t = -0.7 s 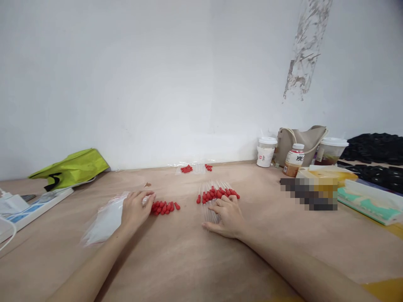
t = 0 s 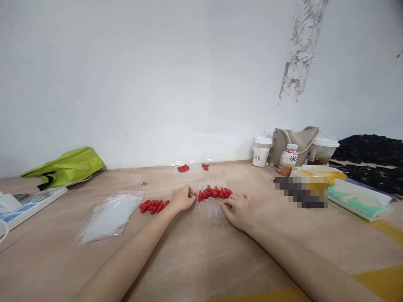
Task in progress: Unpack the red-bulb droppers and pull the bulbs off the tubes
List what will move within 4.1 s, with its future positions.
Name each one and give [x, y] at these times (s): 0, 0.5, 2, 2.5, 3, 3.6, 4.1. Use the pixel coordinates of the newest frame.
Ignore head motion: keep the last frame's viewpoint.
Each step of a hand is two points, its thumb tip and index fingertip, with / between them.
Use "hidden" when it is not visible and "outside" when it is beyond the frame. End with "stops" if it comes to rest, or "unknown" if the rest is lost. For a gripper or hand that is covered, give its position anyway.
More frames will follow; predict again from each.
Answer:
red rubber bulb: [191, 195] [191, 215] [180, 208] [142, 189] [149, 195] [144, 202] hidden
clear dropper tube: [200, 199] [205, 212] [215, 208] [205, 207] [203, 214] hidden hidden
left hand: [194, 196]/[193, 194] [187, 219]/[189, 218] [178, 210]/[182, 208] [144, 192]/[140, 185] [151, 197]/[148, 194] [147, 195]/[146, 202] [192, 198]/[188, 199]
right hand: [223, 202]/[223, 208] [213, 217]/[211, 200] [221, 208]/[218, 209] [209, 204]/[206, 206] [197, 222]/[201, 210] [210, 207]/[214, 201] [228, 200]/[226, 201]

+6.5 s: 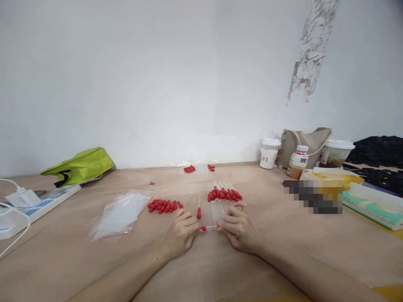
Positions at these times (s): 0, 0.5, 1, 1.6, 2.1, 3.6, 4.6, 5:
red rubber bulb: [203, 228] [182, 199] [154, 191] [163, 192] hidden hidden hidden hidden
clear dropper tube: [212, 227] [224, 203] [209, 211] [204, 215] hidden hidden hidden hidden
red rubber bulb: [199, 213] [199, 213] [199, 213] [199, 213] [199, 213] [199, 221] [201, 226] [190, 213]
clear dropper tube: [200, 200] [200, 200] [200, 200] [200, 200] [200, 200] [211, 220] [210, 226] [225, 211]
left hand: [200, 227]/[202, 232] [180, 203]/[185, 197] [155, 194]/[151, 189] [165, 190]/[161, 191] [173, 198]/[169, 202] [195, 225]/[195, 230] [199, 226]/[197, 231] [187, 217]/[193, 215]
right hand: [220, 227]/[220, 230] [228, 205]/[222, 203] [210, 207]/[207, 208] [199, 225]/[206, 218] [221, 209]/[223, 206] [215, 222]/[212, 216] [218, 225]/[217, 227] [225, 210]/[221, 209]

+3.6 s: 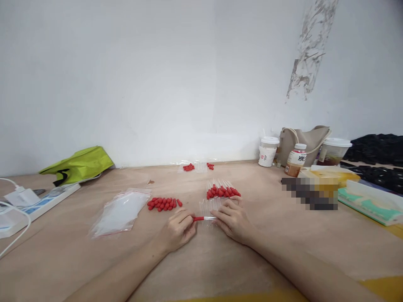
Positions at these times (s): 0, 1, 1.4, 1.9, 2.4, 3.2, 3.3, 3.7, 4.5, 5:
red rubber bulb: [198, 219] [200, 224] [189, 211] [167, 191] [156, 191] [160, 193] [157, 196] hidden hidden hidden
clear dropper tube: [210, 218] [209, 223] [223, 209] [205, 207] [200, 212] hidden hidden hidden hidden hidden
left hand: [194, 222]/[194, 228] [198, 224]/[197, 229] [187, 214]/[192, 213] [166, 194]/[164, 185] [157, 191]/[156, 192] [163, 192]/[161, 192] [165, 194]/[161, 195] [164, 188]/[163, 195] [215, 232]/[202, 198] [217, 233]/[203, 198]
right hand: [214, 220]/[211, 214] [217, 223]/[216, 225] [224, 208]/[220, 207] [208, 203]/[205, 205] [195, 227]/[205, 216] [194, 225]/[193, 217] [193, 226]/[193, 217] [193, 226]/[194, 217] [219, 191]/[213, 187] [217, 192]/[213, 190]

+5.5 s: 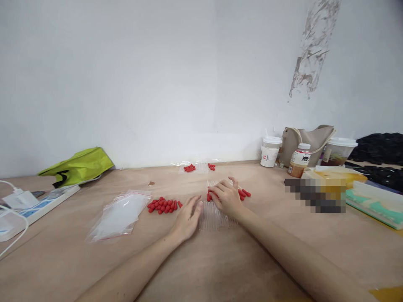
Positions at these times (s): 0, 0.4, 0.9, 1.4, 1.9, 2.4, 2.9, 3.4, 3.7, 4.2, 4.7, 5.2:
red rubber bulb: [210, 196] [199, 205] [204, 223] [203, 226] [187, 205] [152, 191] [157, 198] hidden hidden hidden hidden hidden
clear dropper tube: hidden [209, 198] [214, 223] [212, 225] [224, 202] [208, 210] [205, 214] hidden hidden hidden hidden hidden
red rubber bulb: hidden hidden hidden hidden hidden [246, 194] [246, 194] [244, 194] [244, 193] [224, 183] [205, 206] [202, 236]
clear dropper tube: hidden hidden hidden hidden hidden hidden hidden [236, 186] [237, 185] [216, 172] [214, 203] [212, 234]
left hand: [202, 202]/[201, 196] [208, 207]/[209, 203] [207, 226]/[206, 224] [204, 228]/[203, 229] [186, 209]/[190, 205] [154, 193]/[150, 191] [158, 194]/[157, 198] [164, 196]/[164, 194] [180, 206]/[182, 205] [217, 192]/[220, 195] [207, 208]/[209, 207] [197, 239]/[203, 238]
right hand: [212, 192]/[209, 191] [214, 217]/[210, 206] [218, 222]/[217, 223] [219, 225]/[219, 227] [226, 204]/[223, 204] [210, 211]/[211, 213] [203, 213]/[210, 210] [244, 189]/[246, 193] [244, 191]/[245, 194] [228, 184]/[230, 180] [223, 209]/[220, 198] [220, 231]/[220, 234]

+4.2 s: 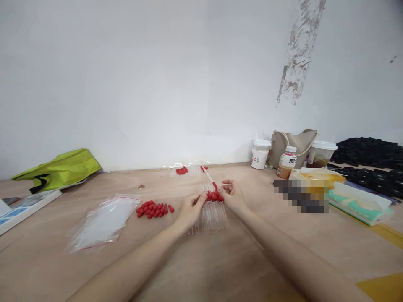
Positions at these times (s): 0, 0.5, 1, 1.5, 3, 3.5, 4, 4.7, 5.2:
red rubber bulb: [215, 186] [195, 210] [191, 241] [152, 191] hidden hidden hidden hidden hidden
clear dropper tube: [208, 175] [204, 206] [202, 239] [225, 202] hidden hidden hidden hidden hidden
red rubber bulb: hidden hidden hidden hidden [233, 199] [233, 196] [203, 225] [203, 234] [224, 206]
clear dropper tube: hidden hidden hidden hidden hidden hidden [194, 227] [195, 235] [183, 220]
left hand: [208, 195]/[211, 198] [197, 212]/[200, 210] [187, 245]/[193, 243] [151, 193]/[155, 189] [215, 236]/[210, 205] [191, 232]/[193, 219] [192, 229]/[195, 225] [190, 234]/[193, 236] [176, 225]/[182, 220]
right hand: [219, 187]/[221, 183] [214, 213]/[210, 201] [210, 235]/[210, 238] [230, 203]/[225, 202] [233, 192]/[237, 192] [232, 190]/[232, 192] [208, 226]/[207, 226] [206, 234]/[209, 236] [225, 209]/[222, 209]

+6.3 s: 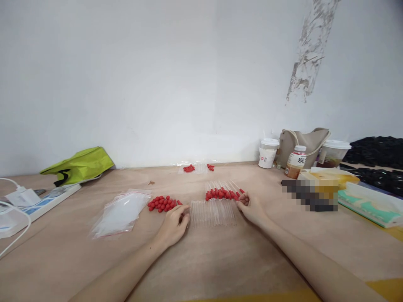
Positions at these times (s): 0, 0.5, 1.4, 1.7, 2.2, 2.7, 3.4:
red rubber bulb: [238, 197] [240, 197] [209, 210] [198, 215] [198, 227] [198, 229] [153, 179]
clear dropper tube: hidden [233, 188] [219, 189] [212, 210] [208, 227] [207, 228] [210, 203]
left hand: [188, 214]/[193, 208] [193, 234]/[194, 212] [205, 221]/[205, 207] [198, 217]/[201, 215] [198, 227]/[199, 226] [195, 229]/[197, 232] [151, 179]/[151, 178]
right hand: [238, 203]/[240, 200] [240, 200]/[245, 201] [211, 207]/[213, 212] [212, 214]/[210, 208] [213, 226]/[212, 228] [215, 227]/[215, 231] [213, 199]/[210, 202]

